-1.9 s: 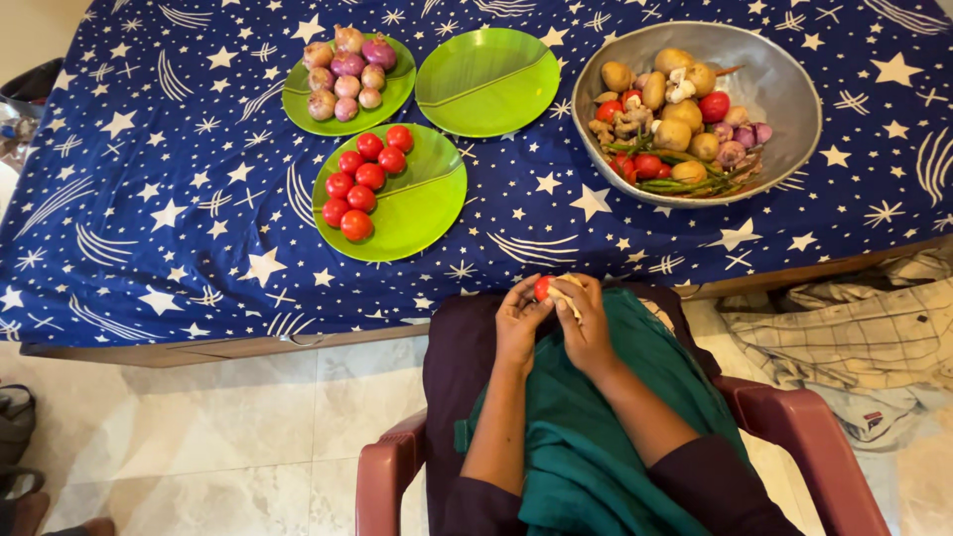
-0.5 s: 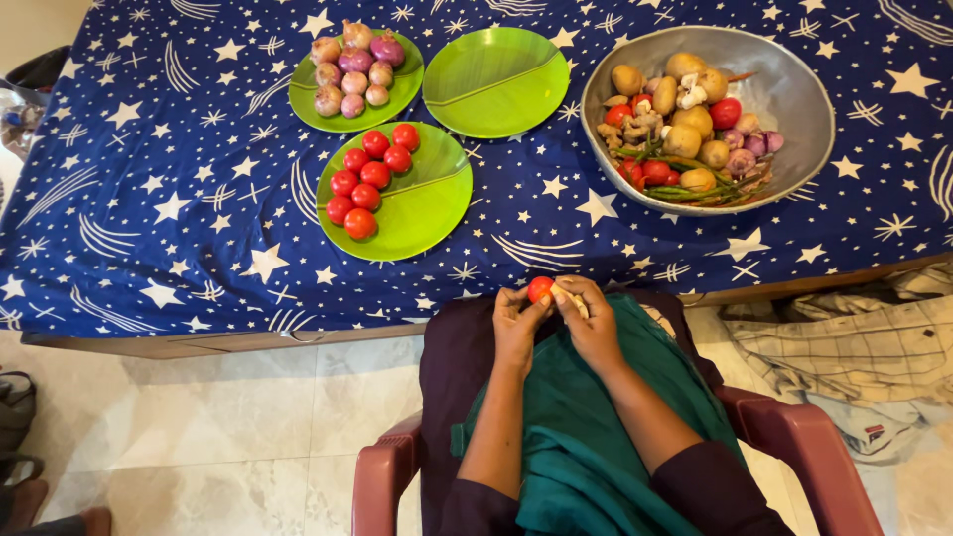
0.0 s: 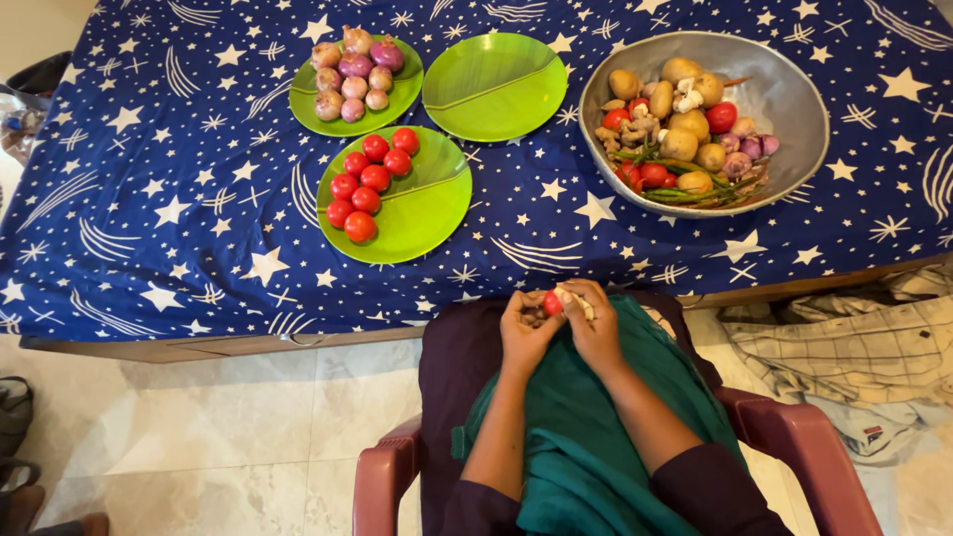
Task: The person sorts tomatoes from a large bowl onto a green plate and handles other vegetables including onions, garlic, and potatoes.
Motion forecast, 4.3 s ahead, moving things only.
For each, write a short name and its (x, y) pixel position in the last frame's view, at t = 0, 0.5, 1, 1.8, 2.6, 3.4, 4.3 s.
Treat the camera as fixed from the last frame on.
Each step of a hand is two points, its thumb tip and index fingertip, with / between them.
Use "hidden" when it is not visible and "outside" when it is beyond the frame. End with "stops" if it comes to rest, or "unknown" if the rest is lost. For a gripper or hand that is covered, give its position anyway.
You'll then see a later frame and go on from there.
left hand: (564, 312)/(543, 304) (565, 313)/(544, 303) (555, 304)/(534, 285) (567, 313)/(548, 294) (561, 311)/(544, 298) (551, 298)/(538, 283) (560, 306)/(549, 298)
right hand: (566, 296)/(562, 292) (584, 284)/(567, 292) (572, 294)/(560, 292) (575, 290)/(566, 288) (582, 285)/(564, 288) (561, 296)/(552, 278) (580, 286)/(561, 278)

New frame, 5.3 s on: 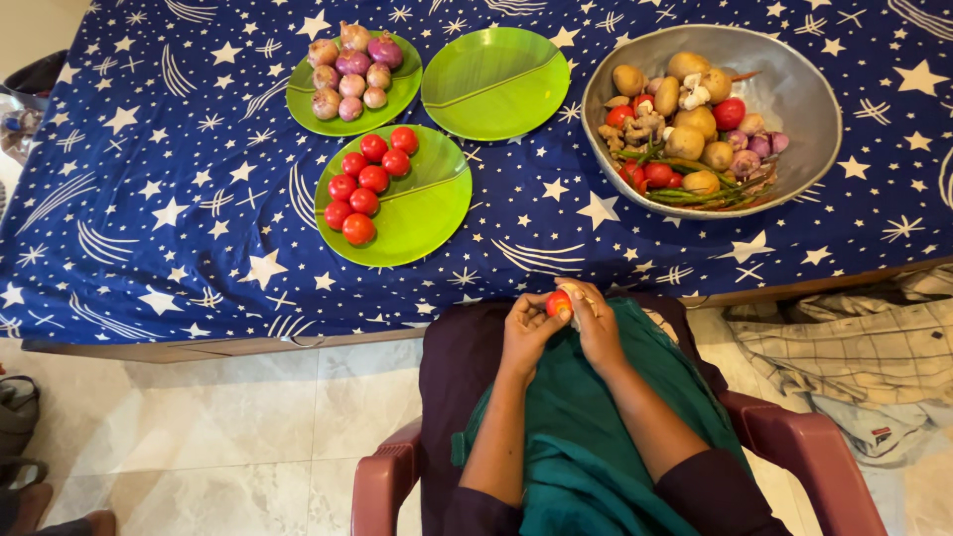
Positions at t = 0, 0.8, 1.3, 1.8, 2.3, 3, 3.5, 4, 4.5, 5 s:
left hand: (565, 314)/(555, 298) (548, 303)/(540, 287) (551, 305)/(542, 295) (555, 311)/(550, 297) (544, 300)/(536, 293) (562, 314)/(555, 297) (567, 319)/(556, 289) (563, 313)/(553, 293) (546, 304)/(531, 298) (554, 311)/(541, 300)

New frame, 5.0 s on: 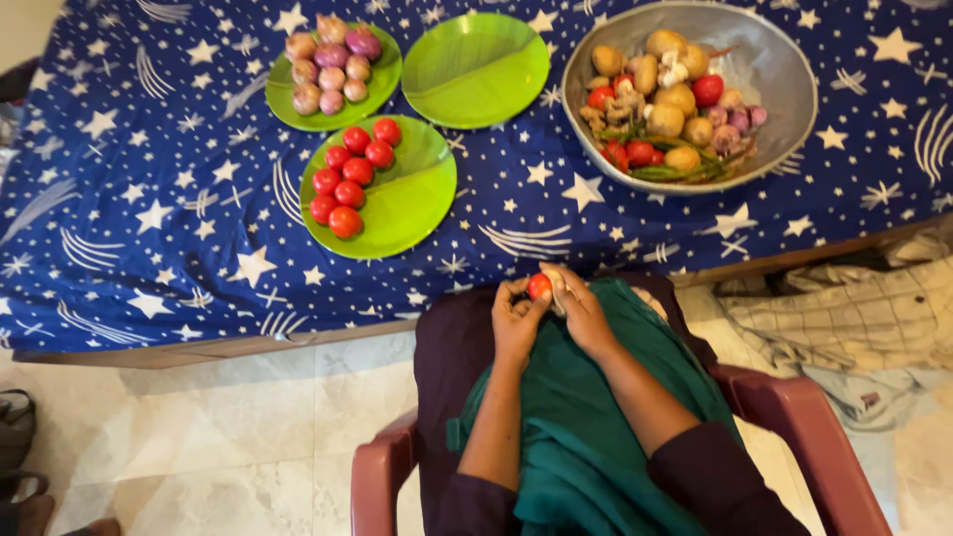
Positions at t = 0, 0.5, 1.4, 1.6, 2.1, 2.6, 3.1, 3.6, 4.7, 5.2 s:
small beige wiping cloth: (555, 286) (547, 292) (565, 291) (562, 284) (562, 284) (548, 289) (547, 286) (534, 266) (546, 265) (538, 264)
left hand: (546, 294)/(533, 285) (534, 298)/(521, 285) (546, 301)/(541, 283) (551, 302)/(541, 279) (547, 301)/(542, 282) (544, 303)/(536, 279) (533, 297)/(528, 272) (529, 288)/(521, 262) (538, 290)/(527, 264) (528, 279)/(519, 275)
right hand: (558, 282)/(543, 269) (545, 297)/(545, 282) (573, 278)/(555, 272) (568, 280)/(552, 273) (569, 277)/(552, 270) (552, 289)/(540, 271) (548, 296)/(543, 273) (539, 264)/(527, 251) (551, 267)/(539, 250) (542, 268)/(532, 249)

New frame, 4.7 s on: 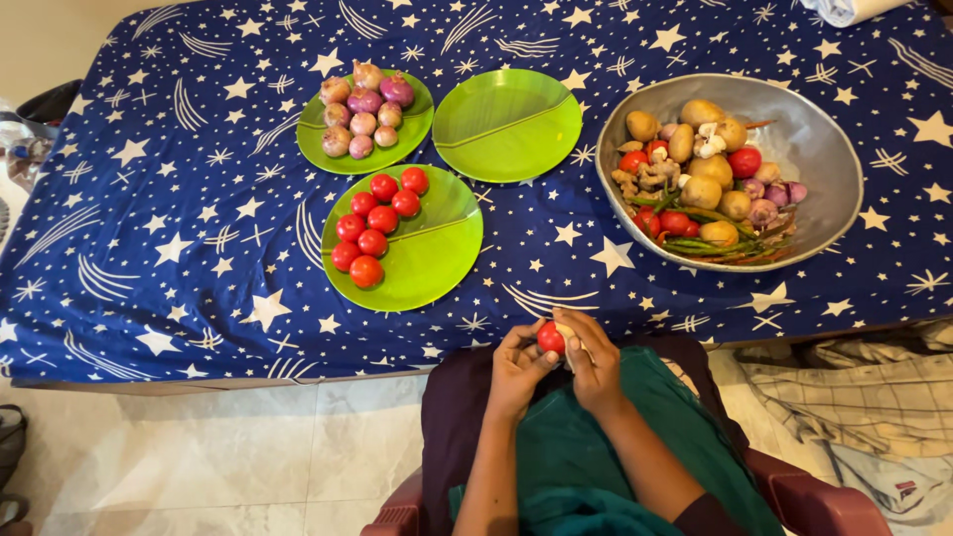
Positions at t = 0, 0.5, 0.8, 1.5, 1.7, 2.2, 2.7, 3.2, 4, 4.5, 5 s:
small red tomato: (551, 338) (543, 336) (556, 352) (561, 337) (559, 337) (551, 332) (574, 337) (558, 336) (555, 340) (562, 333) (565, 334)
small beige wiping cloth: (567, 333) (559, 331) (562, 333) (579, 336) (577, 334) (569, 332) (587, 330) (572, 327) (567, 329) (574, 326) (576, 329)
left hand: (555, 354)/(545, 324) (545, 341)/(536, 335) (564, 365)/(547, 346) (556, 361)/(555, 323) (559, 361)/(541, 314) (545, 351)/(533, 328) (571, 355)/(550, 324) (559, 350)/(549, 321) (556, 355)/(554, 326) stops
right hand: (573, 336)/(561, 316) (563, 336)/(553, 314) (573, 334)/(553, 324) (557, 339)/(551, 333) (561, 339)/(549, 330) (543, 343)/(549, 314) (571, 339)/(561, 327) (564, 333)/(553, 320) (571, 335)/(558, 317) (553, 341)/(559, 316) (548, 342)/(559, 316)

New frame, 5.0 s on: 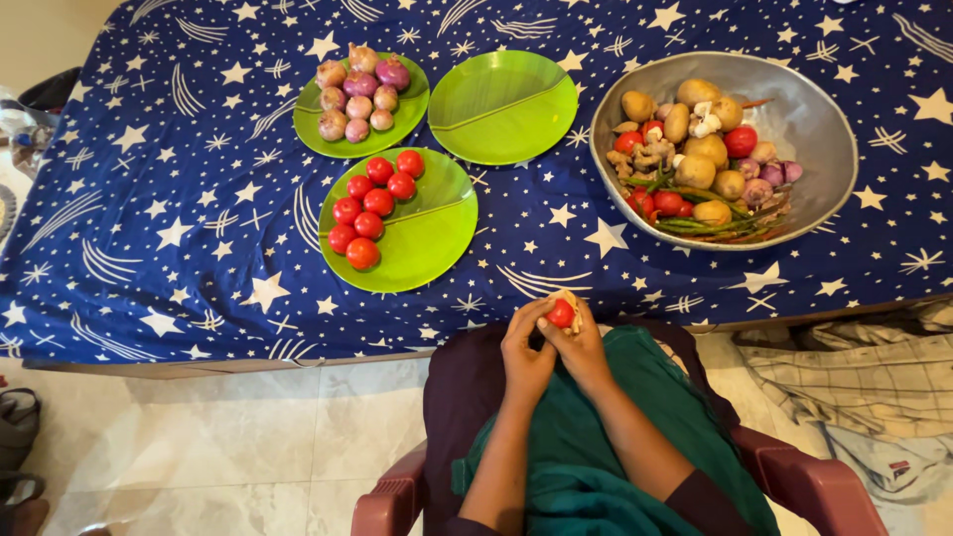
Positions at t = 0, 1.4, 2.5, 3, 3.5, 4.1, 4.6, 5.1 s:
small red tomato: (560, 313) (554, 317) (545, 315) (547, 315) (550, 317) (549, 317) (544, 320) (540, 319)
small beige wiping cloth: (572, 308) (567, 309) (563, 308) (563, 305) (565, 305) (565, 305) (561, 311) (552, 310)
left hand: (550, 331)/(551, 302) (552, 335)/(544, 301) (549, 330)/(536, 301) (556, 334)/(539, 301) (559, 335)/(539, 301) (563, 334)/(539, 303) (547, 330)/(535, 308) (542, 327)/(531, 308)
right hand: (544, 321)/(555, 296) (543, 320)/(547, 297) (549, 315)/(544, 297) (560, 309)/(547, 297) (564, 311)/(551, 297) (568, 308)/(553, 299) (533, 333)/(539, 304) (535, 321)/(538, 299)

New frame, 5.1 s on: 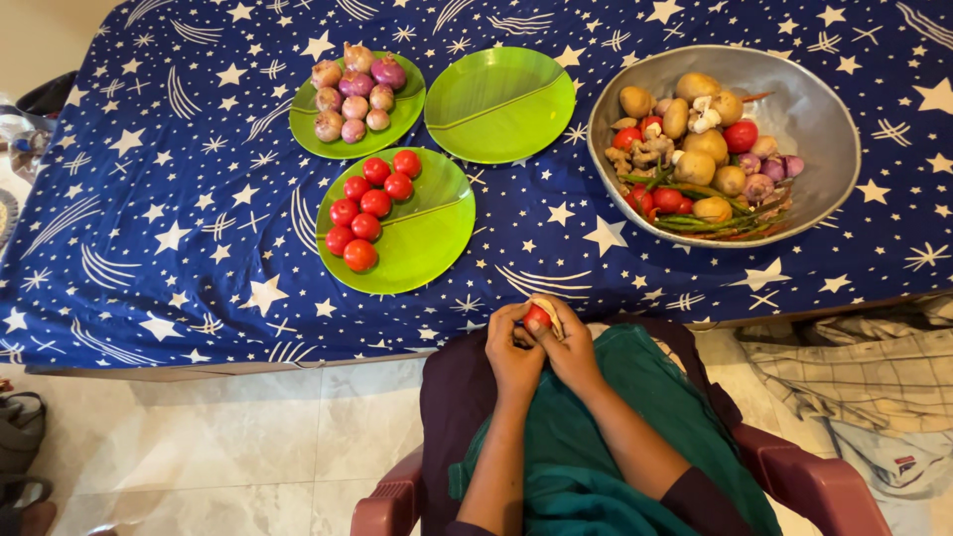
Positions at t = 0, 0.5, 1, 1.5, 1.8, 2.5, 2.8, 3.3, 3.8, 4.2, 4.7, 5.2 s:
right hand: (533, 321)/(535, 299) (537, 321)/(536, 302) (553, 304)/(536, 302) (551, 309)/(540, 299) (561, 302)/(544, 297) (554, 307)/(531, 307) (554, 307)/(529, 307) (538, 317)/(528, 305) (538, 315)/(525, 308) (551, 308)/(531, 308) (532, 330)/(526, 318) (531, 328)/(524, 315)

